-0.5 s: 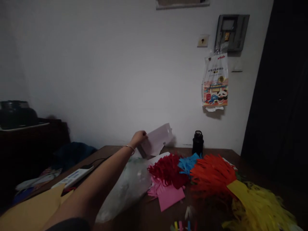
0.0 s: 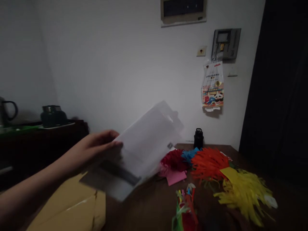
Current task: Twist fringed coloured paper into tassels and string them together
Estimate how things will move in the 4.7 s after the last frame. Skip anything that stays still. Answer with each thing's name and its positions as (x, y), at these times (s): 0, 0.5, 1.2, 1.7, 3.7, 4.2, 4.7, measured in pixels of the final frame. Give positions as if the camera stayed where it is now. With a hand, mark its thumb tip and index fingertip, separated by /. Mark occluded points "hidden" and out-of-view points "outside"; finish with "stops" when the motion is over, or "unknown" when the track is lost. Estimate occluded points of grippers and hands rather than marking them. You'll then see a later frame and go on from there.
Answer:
white tassel bunting packaging card: (135, 151) outside hidden outside outside hidden hidden

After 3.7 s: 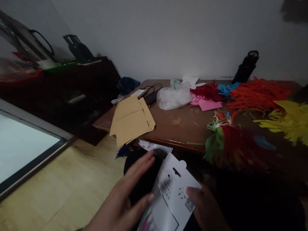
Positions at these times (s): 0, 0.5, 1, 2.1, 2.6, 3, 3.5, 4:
white tassel bunting packaging card: (169, 198) (148, 201) (159, 195) (158, 195) (179, 199) (191, 201) (198, 187) (201, 189)
left hand: (154, 197)/(155, 160) (154, 175)/(165, 162) (165, 167)/(170, 165) unknown
right hand: (186, 188)/(180, 185) (184, 181)/(181, 183) (179, 178)/(176, 172) (183, 182)/(179, 168) (195, 197)/(200, 177) (205, 198)/(206, 193) (209, 185)/(205, 182) (213, 187)/(204, 188)

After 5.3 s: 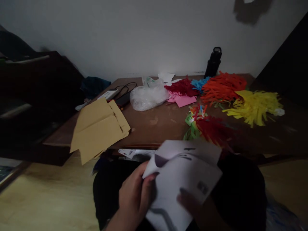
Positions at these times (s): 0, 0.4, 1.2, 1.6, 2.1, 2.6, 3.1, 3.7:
white tassel bunting packaging card: (180, 184) (183, 178) (179, 179) (176, 173) (181, 190) (185, 204) (177, 180) (175, 185)
left hand: (148, 175)/(151, 165) (157, 173)/(162, 166) (156, 178)/(161, 168) (157, 182)/(149, 166) (161, 195)/(160, 172) (176, 205)/(182, 189) (152, 179)/(155, 171) (153, 175)/(156, 166)
right hand: (182, 189)/(184, 169) (193, 182)/(191, 177) (197, 189)/(186, 189) (202, 179)/(207, 164) (198, 203)/(191, 190) (194, 210)/(190, 193) (179, 204)/(182, 179) (191, 194)/(188, 183)

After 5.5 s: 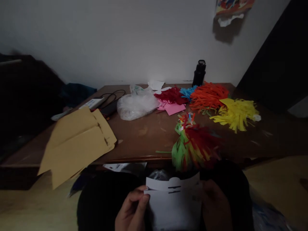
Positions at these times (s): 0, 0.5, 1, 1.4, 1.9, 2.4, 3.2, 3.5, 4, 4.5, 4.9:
left hand: (145, 197)/(142, 202) (148, 204)/(144, 213) (149, 201)/(147, 205) (148, 196)/(143, 206) (149, 192)/(145, 206) (152, 186)/(157, 188) (157, 185)/(159, 191) (161, 186)/(164, 190) (163, 183)/(165, 181) (164, 180)/(166, 178) (167, 182)/(167, 178)

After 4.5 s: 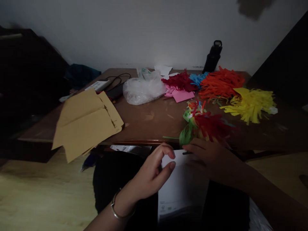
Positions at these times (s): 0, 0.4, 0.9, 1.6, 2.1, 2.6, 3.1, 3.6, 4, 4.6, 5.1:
white tassel bunting packaging card: (183, 189) (184, 189) (183, 187) (184, 186) (183, 185) (184, 186) (182, 184) stops
left hand: (172, 162)/(175, 160) (175, 165)/(176, 161) (176, 162)/(176, 158) (177, 159)/(176, 155) (178, 159)/(176, 153) (178, 159)/(178, 153) (175, 156)/(176, 150) (175, 155)/(175, 149) (177, 155)/(176, 149) (177, 156)/(176, 149) (177, 158)/(176, 150)
right hand: (189, 160)/(182, 151) (191, 162)/(190, 158) (190, 161)/(193, 161) (189, 161)/(191, 159) (185, 157)/(190, 158) (186, 156)/(192, 157) (186, 156)/(180, 152) (187, 154)/(180, 148) (188, 154)/(184, 150) stops

